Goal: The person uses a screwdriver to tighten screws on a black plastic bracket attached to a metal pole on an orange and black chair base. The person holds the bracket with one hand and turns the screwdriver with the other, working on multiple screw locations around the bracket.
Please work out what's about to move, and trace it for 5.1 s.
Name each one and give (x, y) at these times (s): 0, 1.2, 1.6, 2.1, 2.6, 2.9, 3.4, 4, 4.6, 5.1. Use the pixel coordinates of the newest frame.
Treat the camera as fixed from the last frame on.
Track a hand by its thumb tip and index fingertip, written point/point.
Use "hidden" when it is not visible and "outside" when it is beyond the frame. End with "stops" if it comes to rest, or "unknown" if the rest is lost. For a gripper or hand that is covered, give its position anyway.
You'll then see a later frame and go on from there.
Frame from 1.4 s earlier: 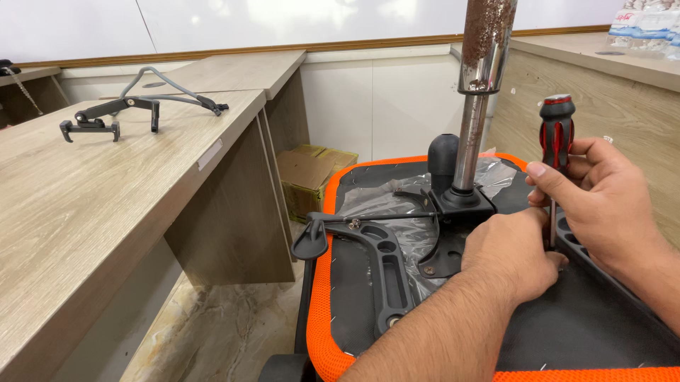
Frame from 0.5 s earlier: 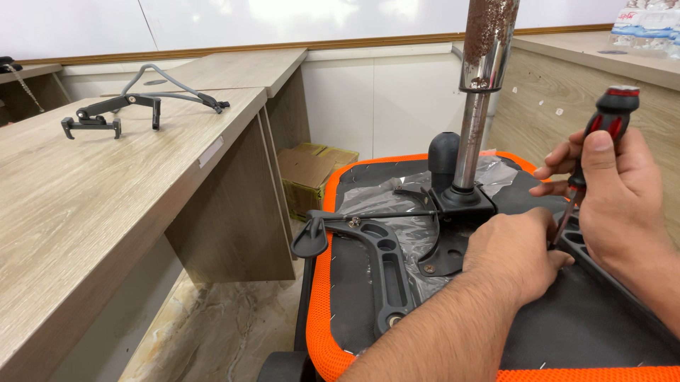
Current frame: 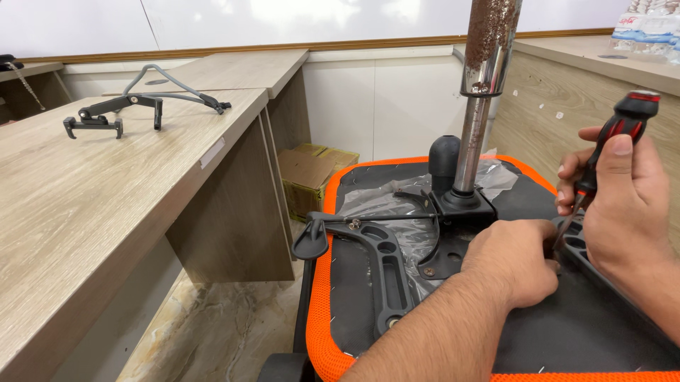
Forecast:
red and black screwdriver: (594, 172) (566, 171) (563, 173) (570, 171) (565, 172) (564, 171) (571, 171) (569, 171) (577, 171) (583, 170)
right hand: (621, 135)/(587, 138) (552, 156)/(558, 156) (566, 151)/(563, 151) (583, 144)/(555, 155) (569, 146)/(554, 152) (561, 157)/(556, 155) (573, 150)/(566, 148) (580, 142)/(573, 143) (612, 132)/(567, 151) (630, 126)/(578, 153)

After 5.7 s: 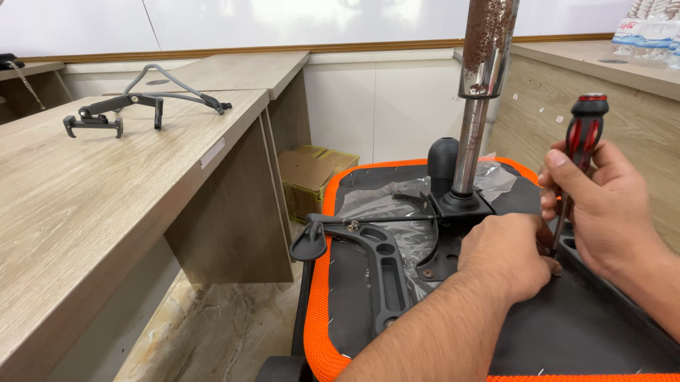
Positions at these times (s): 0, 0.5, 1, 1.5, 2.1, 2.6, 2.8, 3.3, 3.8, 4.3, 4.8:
left hand: (559, 274)/(547, 253) (562, 272)/(542, 246) (556, 274)/(545, 246) (557, 273)/(545, 241) (551, 277)/(537, 242) (556, 277)/(549, 249) (557, 276)/(539, 247) (557, 277)/(547, 238) (557, 274)/(541, 244) (559, 274)/(532, 242) (554, 276)/(544, 237)
right hand: (555, 158)/(556, 155) (549, 165)/(556, 158) (547, 165)/(551, 160) (556, 160)/(548, 166) (544, 167)/(547, 166) (545, 164)/(544, 169) (548, 164)/(550, 164) (573, 150)/(558, 152) (551, 163)/(555, 159) (551, 167)/(554, 162) (547, 169)/(555, 154)

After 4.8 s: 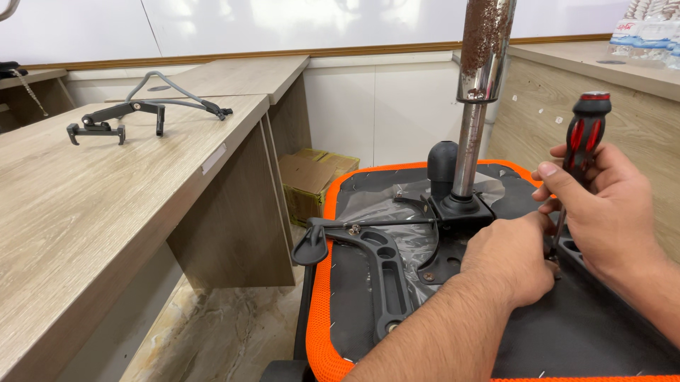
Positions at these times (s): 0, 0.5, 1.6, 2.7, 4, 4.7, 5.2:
left hand: (555, 277)/(545, 238) (559, 274)/(535, 232) (560, 275)/(534, 233) (556, 273)/(535, 246) (564, 271)/(540, 240) (557, 274)/(546, 252) (558, 274)/(541, 250)
right hand: (547, 170)/(554, 155) (549, 170)/(557, 155) (551, 168)/(560, 157) (550, 168)/(557, 155) (546, 168)/(564, 150) (546, 169)/(549, 165) (562, 160)/(558, 161)

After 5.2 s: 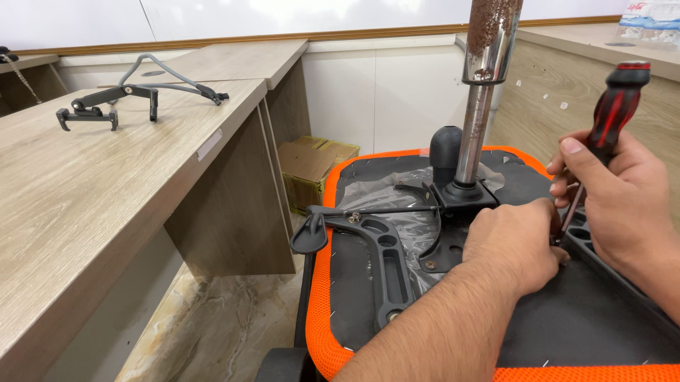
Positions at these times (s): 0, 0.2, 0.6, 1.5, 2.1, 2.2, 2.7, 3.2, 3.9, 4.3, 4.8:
red and black screwdriver: (596, 152) (596, 150) (594, 149) (604, 148) (581, 153) (583, 153) (593, 148) (587, 148) (585, 150) (591, 148) (604, 134)
left hand: (562, 262)/(546, 238) (558, 263)/(551, 230) (564, 262)/(542, 230) (569, 261)/(547, 228) (569, 262)/(551, 241) (566, 260)/(558, 240) (574, 255)/(557, 245) (577, 253)/(552, 244) (560, 264)/(551, 245) (557, 267)/(550, 236) (567, 249)/(546, 222)
right hand: (572, 145)/(567, 146) (564, 150)/(562, 146) (564, 151)/(563, 145) (592, 134)/(591, 126) (564, 145)/(574, 135) (568, 142)/(577, 135) (591, 131)/(578, 128) (591, 130)/(564, 129) (561, 148)/(577, 134) (570, 144)/(581, 132) (592, 135)/(593, 129)

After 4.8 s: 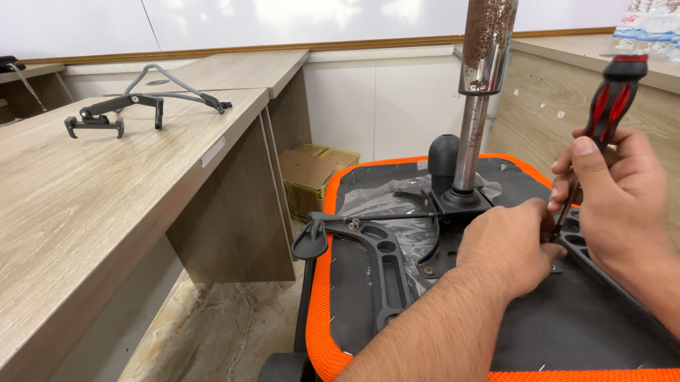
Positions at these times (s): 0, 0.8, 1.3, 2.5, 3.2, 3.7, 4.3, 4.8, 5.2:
red and black screwdriver: (594, 144) (590, 160) (564, 180) (558, 186) (587, 194) stops
left hand: (562, 257)/(542, 230) (495, 234)/(484, 227) (501, 259)/(480, 241) (496, 247)/(502, 226) (498, 244)/(503, 227) (498, 245)/(502, 227) (495, 240)/(500, 225) (498, 233)/(498, 223) (496, 247)/(492, 215)
right hand: (583, 146)/(584, 140) (579, 149)/(575, 152) (557, 159)/(548, 168) (547, 164)/(545, 174) (634, 125)/(601, 129) (633, 115)/(598, 129) (670, 104)/(605, 138) (644, 122)/(615, 133) (625, 125)/(614, 130)

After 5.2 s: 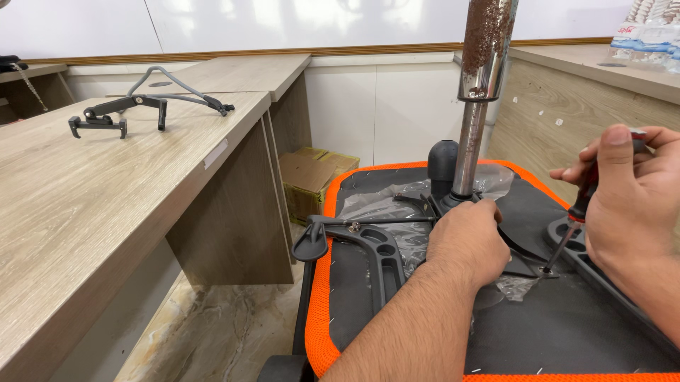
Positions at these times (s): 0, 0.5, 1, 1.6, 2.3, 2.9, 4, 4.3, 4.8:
red and black screwdriver: (586, 196) (578, 195) (575, 192) (572, 191) (577, 193) (604, 193) (533, 211) (542, 206) (523, 216)
left hand: (495, 251)/(491, 219) (490, 239)/(492, 217) (500, 232)/(498, 222) (502, 234)/(501, 225) (486, 216)/(484, 200) (472, 219)/(468, 199) (437, 186)/(428, 184) (432, 190)/(428, 181) (455, 209)/(435, 209)
right hand: (623, 132)/(612, 137) (620, 138)/(599, 140) (602, 131)/(576, 141) (592, 136)/(589, 144) (617, 136)/(589, 151) (656, 131)/(614, 157) (549, 182)/(554, 186) (564, 176)/(570, 181) (531, 201)/(545, 185)

